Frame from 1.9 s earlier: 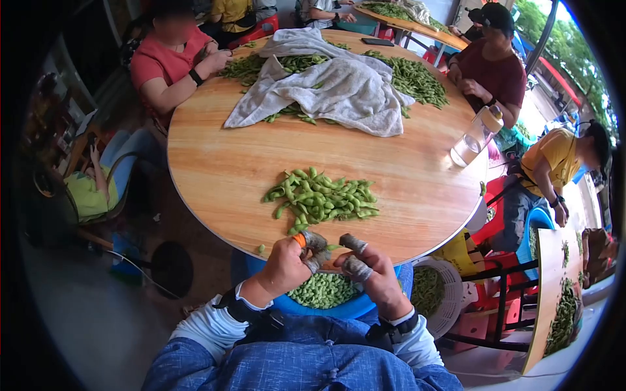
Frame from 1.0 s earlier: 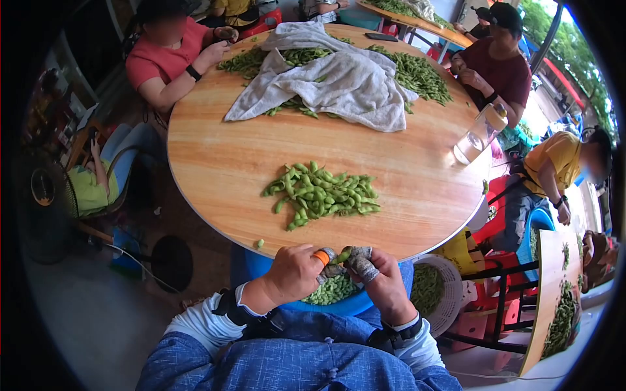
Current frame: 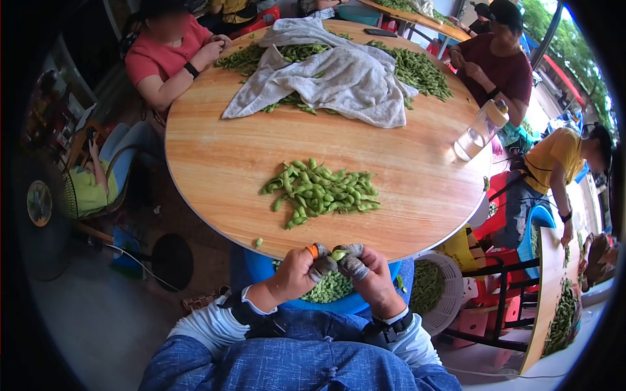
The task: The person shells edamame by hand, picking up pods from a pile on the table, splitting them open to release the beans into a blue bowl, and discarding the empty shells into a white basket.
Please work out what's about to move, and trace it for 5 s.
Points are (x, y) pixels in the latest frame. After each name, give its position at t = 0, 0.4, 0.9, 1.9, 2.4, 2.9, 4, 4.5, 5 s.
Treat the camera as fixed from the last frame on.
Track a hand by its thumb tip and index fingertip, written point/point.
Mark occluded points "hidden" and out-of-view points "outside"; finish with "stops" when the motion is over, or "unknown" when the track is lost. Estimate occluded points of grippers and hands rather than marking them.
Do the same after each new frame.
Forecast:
green edamame pod: hidden hidden hidden hidden (314, 232) (315, 224) (341, 254) (338, 254) (336, 253)
left hand: (335, 264)/(332, 259) (322, 252)/(331, 257) (331, 262)/(335, 262) (299, 235)/(292, 221) (305, 231)/(300, 224) (315, 235)/(307, 227) (334, 262)/(335, 259) (338, 267)/(336, 267) (327, 266)/(326, 252)
right hand: (346, 262)/(339, 254) (338, 269)/(337, 254) (341, 269)/(338, 258) (472, 254)/(475, 247) (345, 256)/(346, 235) (347, 258)/(348, 241) (349, 257)/(343, 251) (349, 261)/(340, 254) (344, 260)/(336, 253)

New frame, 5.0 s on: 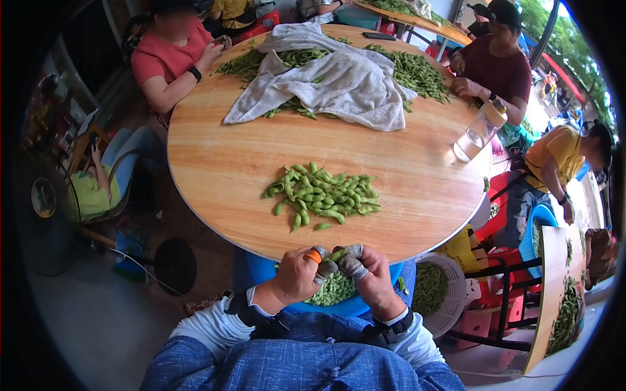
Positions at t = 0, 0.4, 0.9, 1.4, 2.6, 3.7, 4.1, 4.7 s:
green edamame pod: (323, 226) (323, 226) (323, 226) (323, 226) (325, 226) (350, 256) (350, 256) (344, 259)
left hand: (328, 268)/(327, 254) (319, 243)/(329, 256) (329, 274)/(330, 268) (331, 272)/(329, 275) (325, 229)/(317, 223) (341, 260)/(337, 266) (338, 269)/(342, 253) (337, 263)/(341, 262)
right hand: (344, 262)/(337, 255) (338, 268)/(334, 260) (341, 269)/(334, 269) (341, 267)/(336, 267) (440, 266)/(440, 258) (354, 264)/(348, 256) (356, 261)/(351, 254) (350, 269)/(346, 263)

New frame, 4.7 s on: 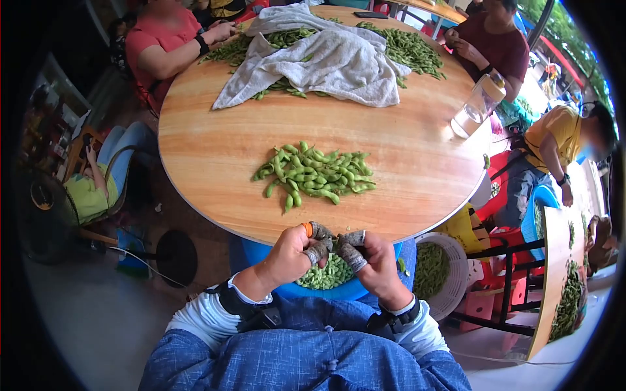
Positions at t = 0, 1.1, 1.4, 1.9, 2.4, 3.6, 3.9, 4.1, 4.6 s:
green edamame pod: (329, 195) (330, 193) (333, 207) (338, 235) (340, 241) (340, 238) (339, 235) (335, 236) hidden
left hand: (330, 245)/(334, 243) (341, 215)/(334, 201) (326, 223)/(326, 214) (338, 248)/(341, 245) (332, 252)/(334, 250) (328, 244)/(332, 236) (327, 237)/(325, 226) (329, 243)/(330, 234) (328, 237)/(335, 236)
right hand: (344, 251)/(340, 245) (439, 244)/(440, 233) (381, 239)/(381, 227) (350, 240)/(344, 234) (350, 246)/(344, 243) (345, 243)/(340, 236) (345, 243)/(342, 234) (340, 245)/(339, 237) (340, 245)/(341, 238)

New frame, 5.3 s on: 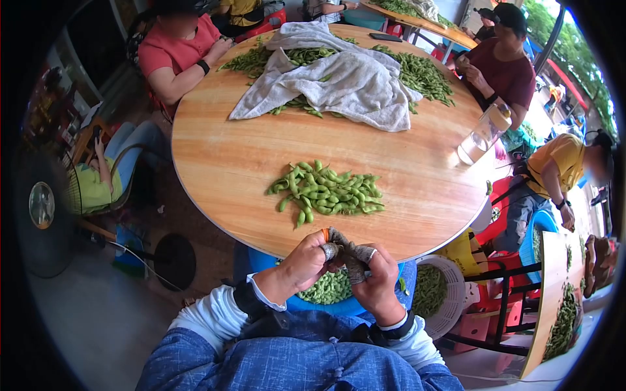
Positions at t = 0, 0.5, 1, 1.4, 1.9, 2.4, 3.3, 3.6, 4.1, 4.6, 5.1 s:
green edamame pod: hidden (355, 250) (343, 251) (347, 245) (352, 237) (355, 236) (353, 248) (350, 247) (351, 249) (350, 250) (333, 260)
left hand: (340, 247)/(346, 243) (340, 249)/(346, 241) (335, 260)/(338, 249) (335, 257)/(341, 254) (336, 255)/(345, 259) (345, 251)/(349, 255) (343, 259)/(340, 266) (337, 269)/(337, 259) (331, 270)/(336, 253) (333, 258)/(336, 256) (325, 262)/(333, 261)
right hand: (353, 259)/(354, 252) (365, 251)/(364, 239) (355, 262)/(353, 249) (349, 269)/(348, 254) (357, 248)/(354, 234) (356, 251)/(359, 229) (357, 260)/(352, 259) (352, 259)/(348, 259) (352, 263)/(348, 259) (351, 265)/(349, 258) (347, 280)/(340, 269)

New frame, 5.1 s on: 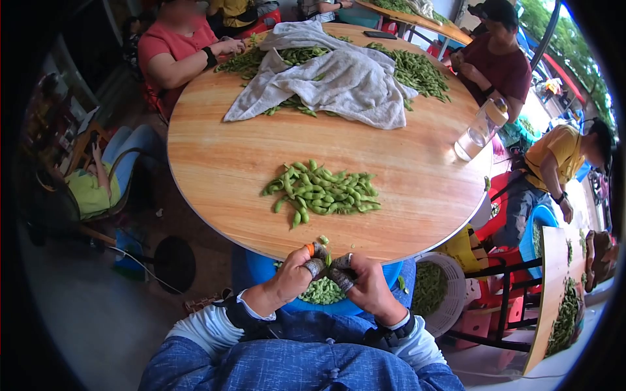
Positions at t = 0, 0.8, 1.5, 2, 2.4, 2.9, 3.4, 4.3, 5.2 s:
green edamame pod: (295, 220) (295, 220) (318, 238) (338, 253) (335, 253) (337, 257) (338, 254) (324, 269) hidden
small pale green bean piece: (324, 239) (332, 260) hidden hidden hidden hidden hidden hidden hidden
left hand: (321, 263)/(329, 261) (325, 258)/(327, 245) (307, 238)/(307, 231) (329, 253)/(333, 243) (328, 253)/(330, 248) (328, 260)/(330, 246) (321, 267)/(334, 245) (319, 267)/(327, 266) (307, 238)/(305, 228)
right hand: (344, 281)/(336, 270) (436, 265)/(437, 256) (362, 263)/(361, 251) (344, 262)/(342, 249) (346, 264)/(339, 253) (346, 263)/(338, 257) (343, 258)/(338, 254) (336, 281)/(336, 277) (376, 267)/(376, 254)

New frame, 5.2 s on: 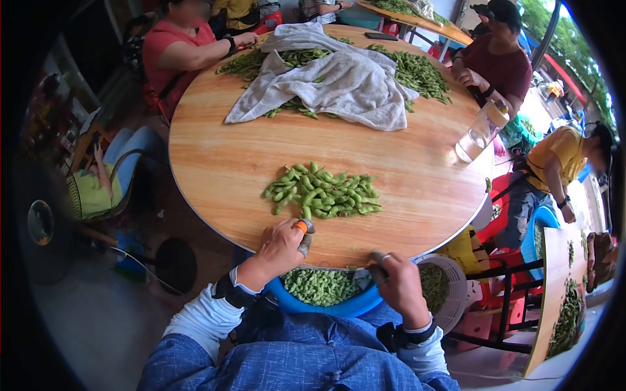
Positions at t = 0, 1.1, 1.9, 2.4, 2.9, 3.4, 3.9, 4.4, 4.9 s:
green edamame pod: hidden (339, 251) (340, 252) (336, 251) (337, 254) (338, 261) (336, 266) (332, 265) (334, 260)
left hand: (307, 239)/(306, 230) (328, 268)/(334, 260) (324, 270)/(327, 255) (325, 254)/(327, 254) (330, 267)/(329, 254) (320, 275)/(326, 261) (325, 273)/(329, 262) (333, 275)/(337, 261) (325, 270)/(327, 260)
right hand: (377, 269)/(377, 256) (348, 260)/(340, 257) (345, 259)/(339, 254) (341, 264)/(334, 258) (344, 264)/(339, 258) (348, 265)/(340, 261) (346, 267)/(340, 260) stops

